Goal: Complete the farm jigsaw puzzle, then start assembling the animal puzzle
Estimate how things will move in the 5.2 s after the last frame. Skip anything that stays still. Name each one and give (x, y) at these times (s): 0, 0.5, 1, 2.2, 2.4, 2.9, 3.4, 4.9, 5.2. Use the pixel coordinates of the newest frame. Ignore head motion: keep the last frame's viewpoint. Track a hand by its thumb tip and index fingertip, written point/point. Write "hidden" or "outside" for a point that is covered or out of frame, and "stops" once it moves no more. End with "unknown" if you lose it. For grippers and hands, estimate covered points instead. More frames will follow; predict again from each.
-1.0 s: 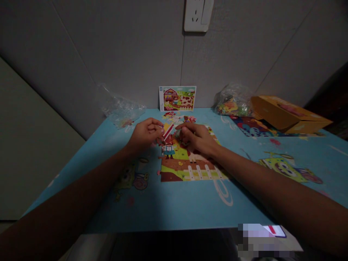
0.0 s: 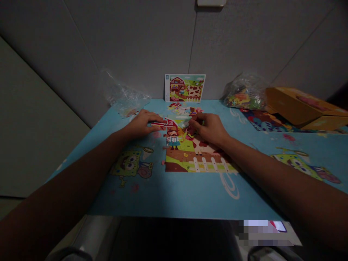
red puzzle piece with white stripe: (159, 124) (159, 125) (167, 121) hidden hidden (160, 124) stops
barn roof puzzle piece: hidden hidden (156, 119) hidden hidden hidden hidden (147, 116) (148, 117)
left hand: (161, 129)/(164, 123) (161, 130)/(162, 122) (158, 128)/(161, 113) (162, 129)/(163, 130) (163, 130)/(163, 131) (154, 124)/(166, 112) (166, 128)/(170, 124) (151, 119)/(148, 116) (173, 134)/(169, 112)
right hand: (191, 122)/(190, 127) (192, 122)/(191, 127) (194, 122)/(192, 128) (193, 122)/(192, 127) (191, 122)/(190, 127) (202, 110)/(200, 114) (188, 132)/(190, 123) (194, 118)/(197, 110) (187, 131)/(183, 115)

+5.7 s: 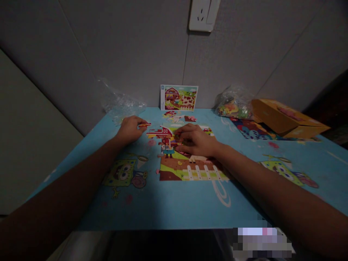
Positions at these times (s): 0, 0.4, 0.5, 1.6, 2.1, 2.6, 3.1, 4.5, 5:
barn roof puzzle piece: (144, 125) (149, 125) (150, 124) (156, 128) stops
brown puzzle piece with pink pig: (190, 119) (190, 119) (190, 119) (190, 119) (190, 119) (190, 119) (189, 118) (149, 135) (146, 132)
left hand: (145, 127)/(147, 124) (147, 124)/(145, 115) (147, 123)/(147, 114) (150, 128)/(161, 124) (152, 131)/(161, 127) (150, 137)/(147, 133) (150, 137)/(146, 134) (151, 124)/(154, 127) (141, 127)/(140, 122)
right hand: (176, 149)/(179, 145) (176, 149)/(179, 145) (176, 149)/(179, 145) (174, 148)/(177, 144) (175, 148)/(177, 143) (200, 123)/(197, 120) (189, 118)/(193, 117) (175, 143)/(171, 139) (175, 143)/(171, 139)

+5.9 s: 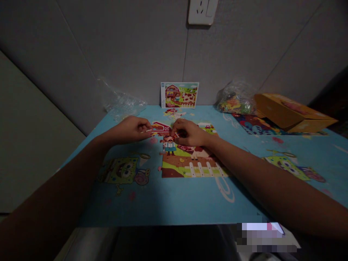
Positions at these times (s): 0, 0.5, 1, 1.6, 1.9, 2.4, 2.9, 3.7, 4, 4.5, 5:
brown puzzle piece with pink pig: (148, 132) hidden hidden (153, 166) (156, 162) (156, 165) (154, 172) (155, 172) (153, 171) (165, 142) (167, 144)
left hand: (153, 137)/(151, 135) (166, 154)/(169, 160) (158, 172)/(159, 160) (152, 173)/(154, 160) (161, 149)/(158, 151) (156, 167)/(163, 153) (147, 176)/(146, 166) (151, 185)/(154, 170) (153, 178)/(157, 171) (167, 137)/(167, 131) (167, 151)/(164, 143)
right hand: (176, 141)/(173, 137) (176, 141)/(172, 138) (175, 141)/(172, 137) (175, 141)/(172, 137) (175, 141)/(172, 137) (175, 141)/(172, 137) (175, 141)/(172, 137) (175, 140)/(172, 137) (175, 140)/(172, 137) (173, 140)/(172, 135) (184, 138)/(184, 132)

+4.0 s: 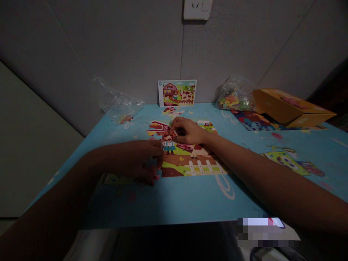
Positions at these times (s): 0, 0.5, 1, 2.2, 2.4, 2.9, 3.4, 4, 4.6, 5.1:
brown puzzle piece with pink pig: (152, 171) (163, 141) (165, 143) (167, 141) (168, 141) (168, 142) (168, 142) hidden hidden hidden
purple and yellow barn window puzzle piece: hidden hidden hidden (155, 162) (154, 165) (156, 167) (153, 168) (166, 139) (174, 128) (144, 131)
pink and green puzzle piece: hidden hidden (186, 148) (186, 148) (186, 148) (186, 148) (185, 150) (198, 153) stops
left hand: (153, 178)/(157, 171) (166, 136)/(165, 130) (166, 150)/(163, 142) (153, 160)/(148, 157) (152, 166)/(144, 161) (157, 171)/(157, 160) (153, 170)/(150, 159) (169, 146)/(169, 133) (168, 142)/(166, 126) (144, 132)/(141, 131)
right hand: (174, 139)/(171, 135) (172, 138)/(171, 133) (183, 136)/(182, 131) (171, 145)/(168, 137) (170, 145)/(168, 137) (173, 134)/(173, 130) (187, 159)/(192, 148) (190, 126)/(195, 124) (178, 129)/(180, 123) (174, 144)/(169, 139)

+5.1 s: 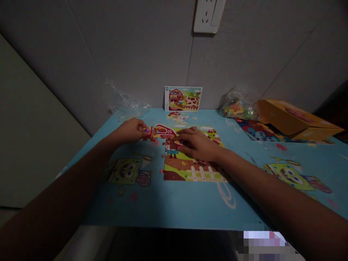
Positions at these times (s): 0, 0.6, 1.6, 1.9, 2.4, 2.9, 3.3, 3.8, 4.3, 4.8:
purple and yellow barn window puzzle piece: (148, 133) (149, 133) (179, 137) (188, 139) (186, 135) (163, 128) (151, 136) (153, 139) stops
left hand: (149, 134)/(146, 133) (152, 141)/(154, 133) (160, 148)/(162, 148) (165, 148)/(167, 146) (170, 147)/(175, 135) (158, 130)/(160, 124) (146, 131)/(151, 130) (148, 144)/(145, 138) (148, 131)/(144, 129) (147, 134)/(145, 129)
right hand: (177, 148)/(173, 142) (178, 148)/(177, 142) (180, 143)/(179, 139) (189, 134)/(189, 132) (183, 142)/(183, 133) (181, 143)/(177, 131) (181, 143)/(176, 135) stops

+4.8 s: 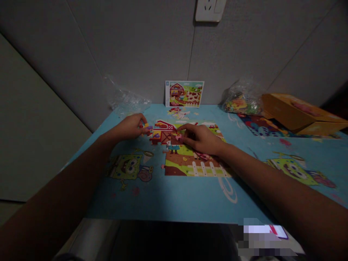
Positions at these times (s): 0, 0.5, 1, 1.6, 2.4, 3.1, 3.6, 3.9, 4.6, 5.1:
brown puzzle piece with pink pig: hidden hidden hidden hidden hidden hidden (178, 140) (176, 140) (181, 137) (157, 156)
pink and green puzzle piece: (203, 156) (203, 156) (203, 156) (203, 156) (203, 156) (203, 156) (203, 156) (199, 149) (195, 135) (185, 134)
left hand: (148, 130)/(145, 125) (150, 137)/(147, 133) (150, 142)/(144, 135) (147, 142)/(149, 138) (152, 144)/(148, 145) (152, 144)/(146, 145) (173, 144)/(177, 134) (176, 146)/(177, 136) (177, 139)/(176, 131) (162, 154)/(152, 157)
right hand: (182, 139)/(177, 132) (182, 140)/(177, 133) (182, 140)/(177, 134) (182, 140)/(177, 135) (181, 140)/(177, 135) (200, 117)/(196, 116) (182, 146)/(181, 135) (203, 160)/(209, 148) (189, 142)/(189, 134) (189, 142)/(187, 139)

